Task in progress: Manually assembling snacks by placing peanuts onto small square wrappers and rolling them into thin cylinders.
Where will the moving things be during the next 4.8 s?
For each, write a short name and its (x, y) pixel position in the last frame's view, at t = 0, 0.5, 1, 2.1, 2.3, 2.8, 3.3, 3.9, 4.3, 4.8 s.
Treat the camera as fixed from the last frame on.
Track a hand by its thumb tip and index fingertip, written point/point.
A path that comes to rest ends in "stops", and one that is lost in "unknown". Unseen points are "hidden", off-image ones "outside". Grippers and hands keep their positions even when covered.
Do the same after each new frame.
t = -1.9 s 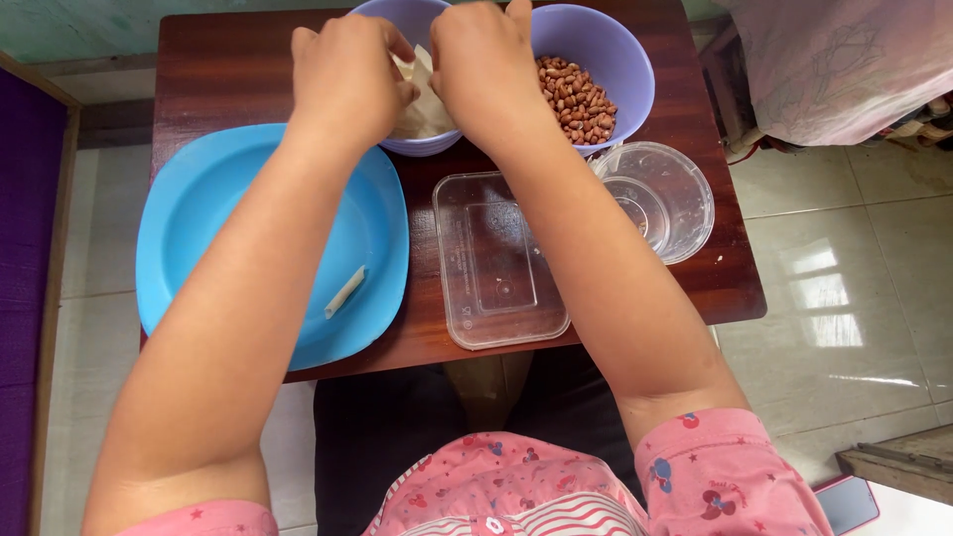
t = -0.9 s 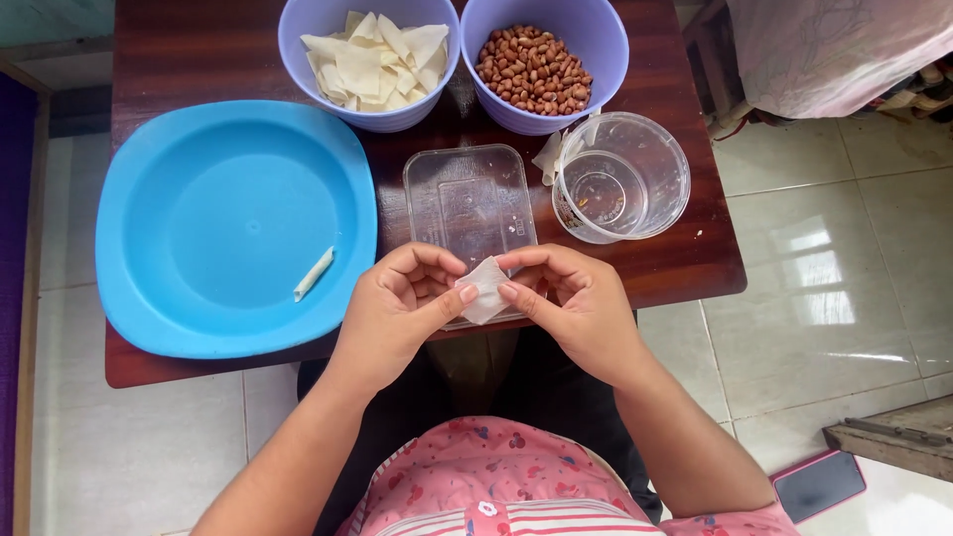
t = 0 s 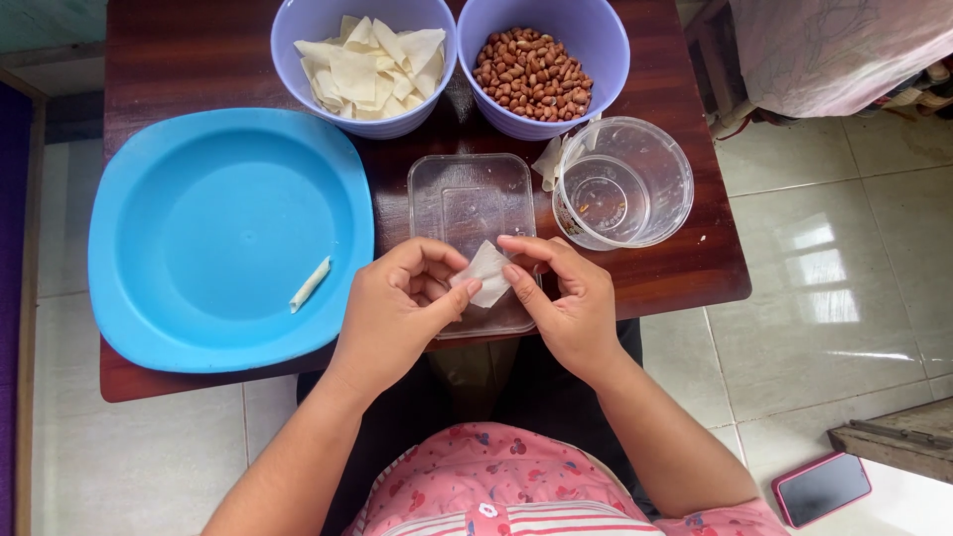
small square white wrapper: (485, 274) (488, 275) (494, 282) (480, 253) (480, 254) (485, 264) (485, 264) (485, 264) (485, 264) (479, 258)
reddish-brown peanut: hidden hidden hidden hidden hidden hidden hidden hidden (507, 280) (482, 276)
left hand: (473, 285)/(465, 271) (467, 291)/(480, 283) (473, 288)/(477, 269) (472, 288)/(474, 269) (472, 289)/(471, 272) (499, 99)/(487, 127) (484, 49)/(503, 68) (555, 14)/outside (469, 291)/(477, 270) (475, 297)/(480, 292)
right hand: (504, 267)/(501, 242) (510, 279)/(502, 275) (508, 272)/(499, 252) (482, 281)/(478, 269) (481, 284)/(479, 272) (574, 78)/(568, 73) (531, 67)/(536, 63) (567, 55)/(585, 58) (506, 297)/(507, 280) (485, 282)/(483, 269)

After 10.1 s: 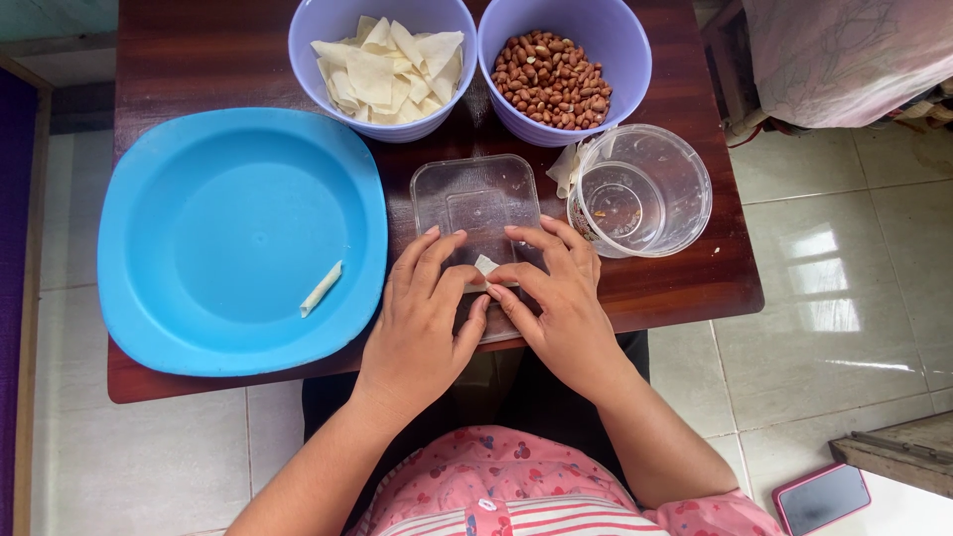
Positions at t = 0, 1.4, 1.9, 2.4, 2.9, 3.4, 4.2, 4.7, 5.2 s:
right hand: (491, 289)/(493, 283) (490, 290)/(489, 281) (490, 291)/(487, 282) (490, 291)/(486, 276) (613, 222)/(603, 227) (595, 244)/(626, 255) (510, 290)/(476, 275) (515, 286)/(476, 266) (620, 249)/(589, 220)

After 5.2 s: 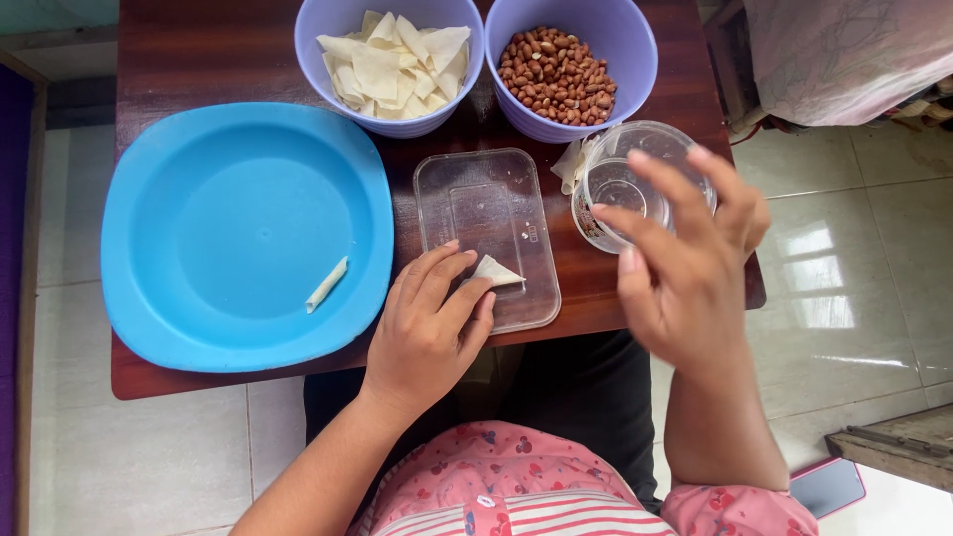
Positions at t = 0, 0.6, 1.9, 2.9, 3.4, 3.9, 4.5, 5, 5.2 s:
right hand: (627, 245)/(597, 216) (644, 235)/(613, 202) (496, 295)/(492, 276) (498, 291)/(497, 283) (496, 292)/(497, 280) (494, 296)/(494, 283) (493, 287)/(488, 268) (492, 283)/(490, 276) (492, 283)/(490, 276)

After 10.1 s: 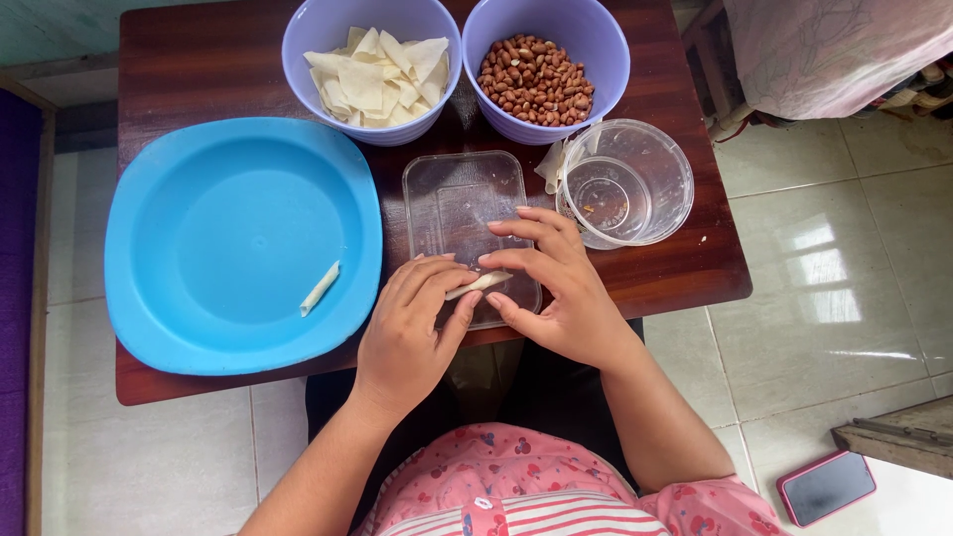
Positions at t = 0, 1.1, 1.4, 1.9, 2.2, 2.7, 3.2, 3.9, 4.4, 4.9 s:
small square white wrapper: (476, 284) (347, 288) (313, 289) (304, 293) (307, 292) (303, 289) (305, 293) (308, 281) stops
left hand: (479, 295)/(476, 281) (411, 316)/(408, 294) (313, 299)/(311, 281) (298, 293)/(295, 290) (299, 293)/(296, 293) (286, 291)/(284, 291) (293, 295)/(293, 294) (332, 113)/(335, 100) (396, 80)/(394, 76) (387, 51)/(371, 23)
right hand: (487, 297)/(481, 264) (418, 306)/(413, 294) (318, 295)/(323, 284) (315, 284)/(319, 274) (316, 283)/(321, 274) (314, 268)/(316, 266) (318, 280)/(322, 275) (429, 54)/(423, 40) (433, 61)/(419, 58) (392, 12)/(416, 23)

